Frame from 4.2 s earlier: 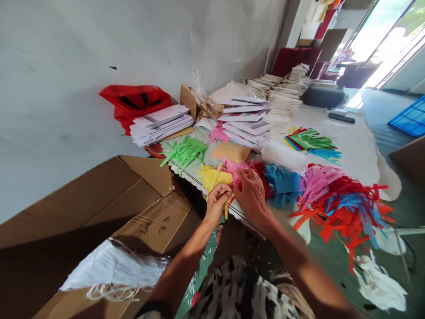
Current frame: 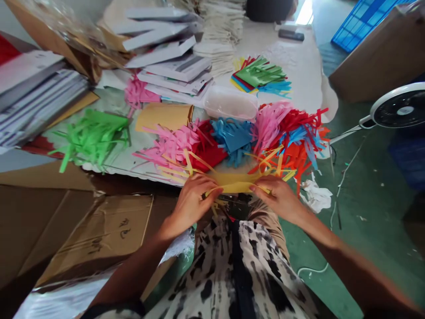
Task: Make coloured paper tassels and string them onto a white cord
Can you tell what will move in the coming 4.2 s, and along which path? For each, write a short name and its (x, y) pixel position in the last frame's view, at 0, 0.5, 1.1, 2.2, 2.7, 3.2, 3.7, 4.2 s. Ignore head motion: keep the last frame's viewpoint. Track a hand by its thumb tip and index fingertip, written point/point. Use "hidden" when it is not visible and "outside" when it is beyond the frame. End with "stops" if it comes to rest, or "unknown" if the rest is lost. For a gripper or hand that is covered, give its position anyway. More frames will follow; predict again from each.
left hand: (222, 189)/(221, 194) (221, 180)/(214, 188) (225, 182)/(224, 173) (237, 205)/(245, 195) (192, 176)/(191, 179) (235, 191)/(239, 189) (239, 191)/(237, 187) (226, 187)/(223, 187)
right hand: (251, 188)/(256, 198) (249, 185)/(251, 187) (249, 184)/(251, 186) (258, 202)/(250, 194) (255, 193)/(251, 197) (249, 191)/(247, 190) (252, 188)/(250, 190) (252, 187)/(251, 188)

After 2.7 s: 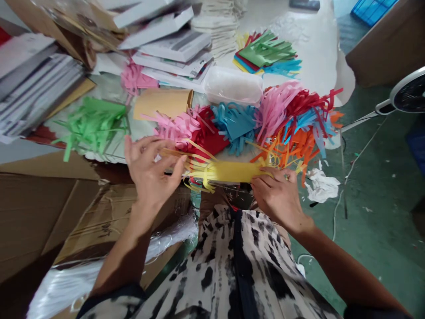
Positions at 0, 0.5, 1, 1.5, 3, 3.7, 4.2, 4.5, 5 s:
yellow fringed paper tassel: (234, 172) (239, 168) (241, 168) (238, 168) (235, 165) (242, 164) stops
left hand: (192, 164)/(191, 166) (236, 179)/(241, 178) (241, 179)/(239, 176) (227, 175)/(225, 176) (208, 172)/(216, 172) (233, 167)/(232, 169) (227, 160)/(222, 161) (234, 168)/(240, 167) (238, 166)/(235, 167)
right hand: (257, 182)/(253, 185) (251, 179)/(249, 179) (254, 176)/(252, 179) (254, 176)/(253, 177) (257, 175)/(248, 172) (250, 168)/(248, 169) (252, 161)/(256, 165) (250, 168)/(246, 168) (247, 161)/(248, 165)

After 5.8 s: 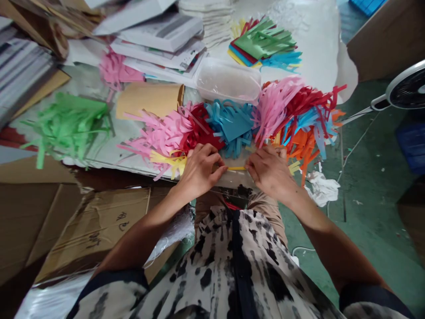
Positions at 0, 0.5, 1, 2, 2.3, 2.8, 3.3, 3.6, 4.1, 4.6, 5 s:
yellow fringed paper tassel: (236, 168) (239, 165) (235, 159) (231, 184) (229, 176) (218, 183) (214, 182) (213, 183) (216, 180) (226, 179) (223, 181)
left hand: (226, 167)/(221, 167) (222, 168)/(233, 165) (234, 169)/(232, 171) (249, 182)/(239, 178) (238, 153)/(230, 152) (234, 162)/(227, 164) (218, 153)/(214, 155) (216, 156)/(214, 156) (211, 153)/(210, 153) (230, 171)/(231, 173) (237, 177)/(239, 179)
right hand: (247, 163)/(250, 168) (250, 163)/(251, 167) (241, 163)/(240, 169) (247, 166)/(244, 172) (235, 165)/(228, 158) (248, 157)/(243, 147) (227, 91)/(226, 97) (229, 91)/(228, 92) (219, 125)/(222, 127) (237, 165)/(238, 167) (243, 172)/(242, 176)

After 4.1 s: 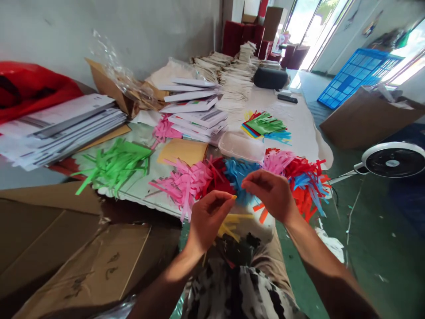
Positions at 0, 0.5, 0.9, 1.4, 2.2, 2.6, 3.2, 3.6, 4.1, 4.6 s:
yellow fringed paper tassel: (229, 225) (241, 227) (239, 230) (238, 227) (245, 223) (249, 231) (261, 204) (278, 154) (269, 162) (269, 162)
bunch of yellow fringed sheets: (246, 131) (246, 131) (246, 131) (246, 131) (246, 131) (246, 131) (246, 131) (246, 131) (247, 115) (254, 129)
left hand: (235, 201)/(233, 200) (251, 218)/(251, 219) (257, 224)/(258, 225) (259, 228)/(251, 212) (260, 228)/(254, 220) (260, 232)/(258, 234) (246, 230)/(247, 228) (234, 137)/(237, 139) (243, 128)/(241, 127) (245, 127)/(246, 131)
right hand: (243, 182)/(243, 182) (257, 214)/(257, 215) (261, 220)/(260, 223) (260, 217)/(259, 221) (259, 223)/(259, 224) (275, 220)/(274, 225) (306, 180)/(291, 177) (278, 184)/(266, 177) (252, 134)/(257, 127) (265, 125)/(265, 128)

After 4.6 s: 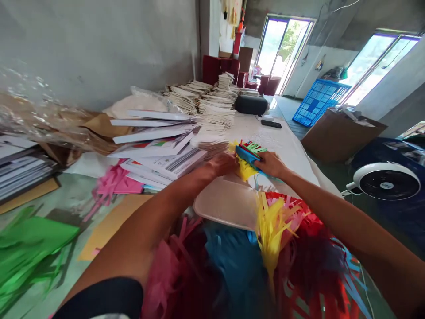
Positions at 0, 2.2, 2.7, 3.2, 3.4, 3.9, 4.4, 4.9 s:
stack of green, red and blue fringed sheets: (250, 155) (263, 163) stops

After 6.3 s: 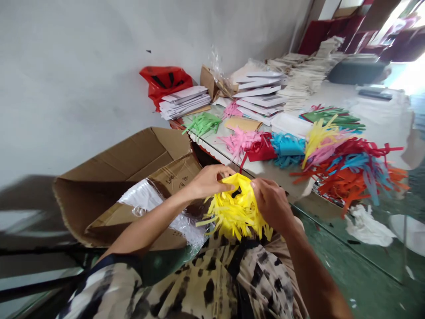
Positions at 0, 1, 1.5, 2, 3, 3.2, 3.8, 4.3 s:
bunch of yellow fringed sheets: (238, 206) (210, 107) (213, 125) (224, 120) (214, 134) (215, 131) (225, 82) (219, 123)
left hand: (236, 189)/(239, 180) (198, 95)/(206, 77) (215, 123)/(209, 119) (227, 102)/(225, 103) (219, 120)/(218, 117) (224, 120)/(222, 114) (195, 108)/(196, 108) (216, 142)/(219, 136)
right hand: (253, 185)/(251, 194) (220, 102)/(210, 87) (228, 128)/(218, 119) (233, 120)/(227, 110) (228, 126)/(225, 123) unknown

